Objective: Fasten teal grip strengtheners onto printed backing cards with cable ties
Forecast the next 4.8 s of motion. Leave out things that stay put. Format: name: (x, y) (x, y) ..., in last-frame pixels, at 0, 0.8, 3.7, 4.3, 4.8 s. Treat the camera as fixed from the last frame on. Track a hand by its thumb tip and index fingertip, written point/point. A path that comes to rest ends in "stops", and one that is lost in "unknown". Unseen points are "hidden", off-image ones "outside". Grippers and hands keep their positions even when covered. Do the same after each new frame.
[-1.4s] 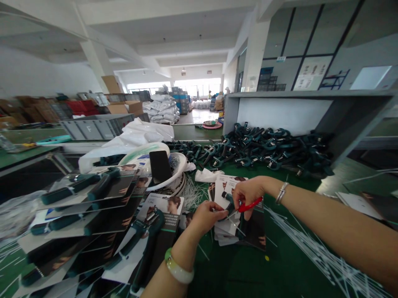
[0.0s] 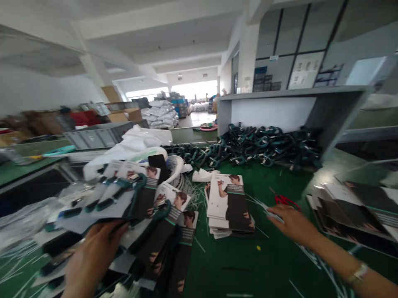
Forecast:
carded teal grip strengthener: (115, 195) (138, 191) hidden hidden hidden
large stack of carded grip strengtheners: (84, 232) (112, 224) hidden hidden hidden
small stack of carded grip strengtheners: (152, 236) (152, 236) (152, 236) (152, 236) outside
left hand: (126, 224)/(126, 222) (92, 187)/(92, 191) unknown
right hand: (270, 217)/(266, 214) (174, 198)/(187, 187) unknown

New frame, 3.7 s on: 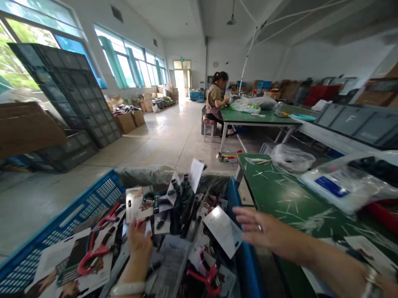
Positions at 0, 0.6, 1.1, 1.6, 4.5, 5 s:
small stack of carded grip strengtheners: (354, 261) (354, 261) outside outside hidden hidden
left hand: (141, 214)/(145, 211) (355, 264)/(335, 235) (388, 269)/(375, 273) outside unknown

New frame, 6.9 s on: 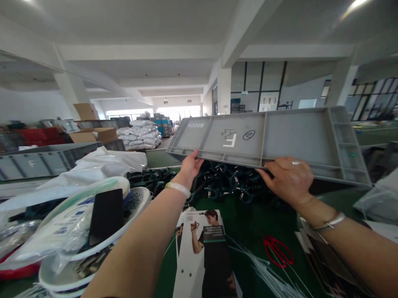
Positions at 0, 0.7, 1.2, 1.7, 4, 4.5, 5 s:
gray plastic crate: (261, 145) (256, 168) (247, 169) (249, 140) (229, 150) stops
white paper liner sheet: (244, 140) (244, 140) (244, 140) (244, 140) (236, 177) (228, 145) (229, 151)
pile of teal grip strengtheners: (239, 182) hidden hidden (236, 194) stops
stack of printed backing cards: (204, 255) (204, 255) (204, 255) hidden hidden hidden (214, 273)
left hand: (198, 152)/(199, 150) (178, 190)/(181, 188) (151, 205)/(154, 196) (173, 219)/(160, 198) unknown
right hand: (260, 171)/(270, 174) (283, 214)/(287, 221) (285, 252)/(273, 247) (262, 153)/(273, 153) (281, 147)/(277, 144) (248, 125)/(247, 126) (235, 159)/(234, 157)

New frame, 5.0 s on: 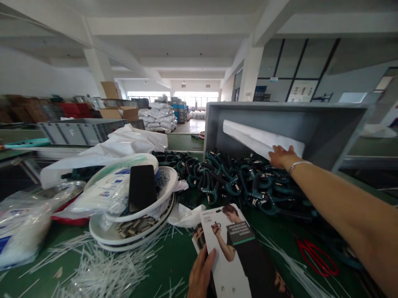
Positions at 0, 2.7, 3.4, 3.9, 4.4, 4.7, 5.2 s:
white paper liner sheet: (261, 140) (260, 154) stops
stack of printed backing cards: (239, 257) hidden outside stops
printed backing card: hidden hidden (236, 289) (236, 289) (233, 267) (232, 266) (234, 272)
white cable tie: hidden outside outside outside (257, 266) (265, 266) (275, 288)
right hand: (272, 149)/(270, 148) (272, 284)/(274, 286) (277, 270)/(280, 272) (263, 282)/(250, 267) (248, 271)/(243, 269) (252, 269)/(246, 258) (258, 280)/(251, 270)

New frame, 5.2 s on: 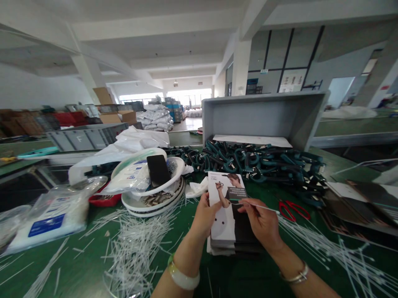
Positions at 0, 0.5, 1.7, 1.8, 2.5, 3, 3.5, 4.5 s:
printed backing card: (231, 207) (238, 212) (245, 212) (242, 212) (216, 205) (219, 205) (241, 201) (225, 207)
white cable tie: (255, 206) (239, 216) hidden hidden (227, 201) (229, 203) (222, 190) hidden
left hand: (225, 201)/(217, 193) (234, 201)/(224, 194) (228, 204)/(228, 192) (227, 203)/(228, 194) (216, 203)/(219, 199) (221, 205)/(221, 203) (224, 200)/(220, 188) (218, 198)/(210, 188)
right hand: (245, 204)/(241, 202) (240, 210)/(230, 207) unknown

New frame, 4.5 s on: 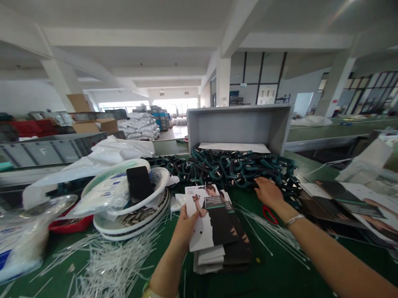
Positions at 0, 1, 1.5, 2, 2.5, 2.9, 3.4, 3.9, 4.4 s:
printed backing card: (210, 217) (216, 217) (217, 221) (216, 220) (216, 220) (214, 217) (214, 213) (216, 210) (215, 202)
white cable tie: hidden (267, 245) (259, 239) (225, 234) (235, 213) (224, 214) (225, 216) (217, 201) (211, 200)
left hand: (203, 209)/(195, 198) (206, 220)/(198, 209) (212, 217)/(205, 209) (227, 223)/(223, 232) (199, 218)/(190, 228) (204, 221)/(197, 228) (212, 224)/(217, 225) (208, 218)/(206, 220) (203, 202)/(202, 207)
right hand: (256, 186)/(254, 179) (260, 216)/(260, 220) (247, 206)/(248, 212) (227, 214)/(218, 207) (226, 217)/(222, 219) (216, 223)/(215, 226) (218, 221)/(217, 225) (233, 230)/(232, 208) (232, 223)/(228, 211)

